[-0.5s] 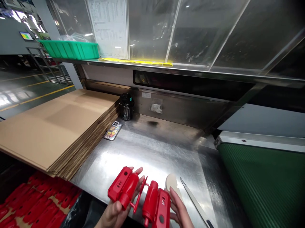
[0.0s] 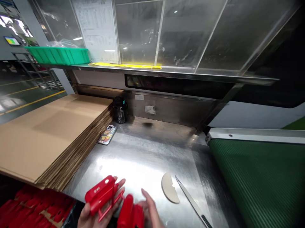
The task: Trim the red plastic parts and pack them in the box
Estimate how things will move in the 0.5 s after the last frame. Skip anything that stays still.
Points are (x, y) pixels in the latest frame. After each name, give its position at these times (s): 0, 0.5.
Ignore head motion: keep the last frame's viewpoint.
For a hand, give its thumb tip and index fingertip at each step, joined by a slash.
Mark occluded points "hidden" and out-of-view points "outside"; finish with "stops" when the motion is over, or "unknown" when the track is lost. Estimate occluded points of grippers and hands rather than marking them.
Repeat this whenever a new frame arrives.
red plastic housing: (101, 194) (75, 197)
red plastic housing: (146, 201) (141, 197)
left hand: (79, 201)/(109, 180) (45, 218)/(85, 179)

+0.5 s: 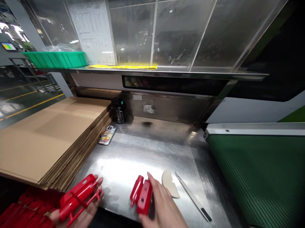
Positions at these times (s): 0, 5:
red plastic housing: (78, 197) outside
red plastic housing: (142, 194) (142, 179)
left hand: (48, 217)/(86, 179) outside/(150, 198)
right hand: (143, 217)/(145, 176) (169, 204)/(166, 206)

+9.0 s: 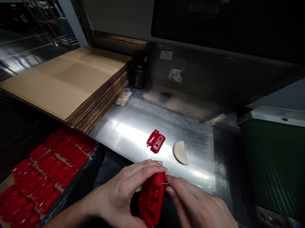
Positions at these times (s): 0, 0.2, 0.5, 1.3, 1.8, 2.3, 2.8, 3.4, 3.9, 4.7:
left hand: outside/(161, 169) outside/(162, 171) outside/(165, 173) outside/(163, 170) outside/(164, 170) outside/(162, 169) outside/(163, 169) outside/(164, 172) outside/(162, 169) (158, 227)/(163, 168)

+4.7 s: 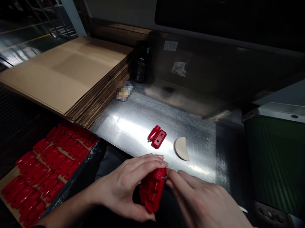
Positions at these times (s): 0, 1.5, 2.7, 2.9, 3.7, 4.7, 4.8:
red plastic housing: (153, 189) (153, 191) (155, 190) (156, 190) (157, 193) stops
metal trimming knife: (166, 178) (166, 180) (168, 180) (168, 180) (170, 185) stops
left hand: (159, 222)/(164, 164) (158, 224)/(165, 168) (160, 223)/(168, 168) (161, 223)/(169, 168) (162, 224)/(168, 171) stops
right hand: (173, 185)/(165, 183) (177, 190)/(164, 181) (181, 194)/(165, 180) (184, 195)/(167, 182) (184, 198)/(167, 183) (189, 201)/(167, 187) (189, 201)/(168, 188)

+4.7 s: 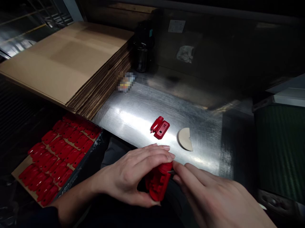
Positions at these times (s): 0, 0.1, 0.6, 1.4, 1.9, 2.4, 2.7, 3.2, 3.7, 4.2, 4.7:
red plastic housing: (159, 181) (158, 180) (159, 180) (159, 179) (160, 179) (160, 180) (158, 179) (158, 179) (156, 177) stops
metal trimming knife: (173, 172) (172, 172) (173, 172) (173, 172) (174, 170) (174, 170) (177, 171) (195, 167) (186, 168) stops
right hand: (192, 187)/(170, 174) (192, 187)/(171, 175) (191, 183)/(173, 179) (191, 181)/(173, 175) (182, 177)/(171, 172) (185, 180)/(171, 169) (184, 175)/(174, 180) (181, 162)/(178, 158) (176, 163)/(170, 159) (173, 161)/(167, 158) (173, 163)/(168, 158)

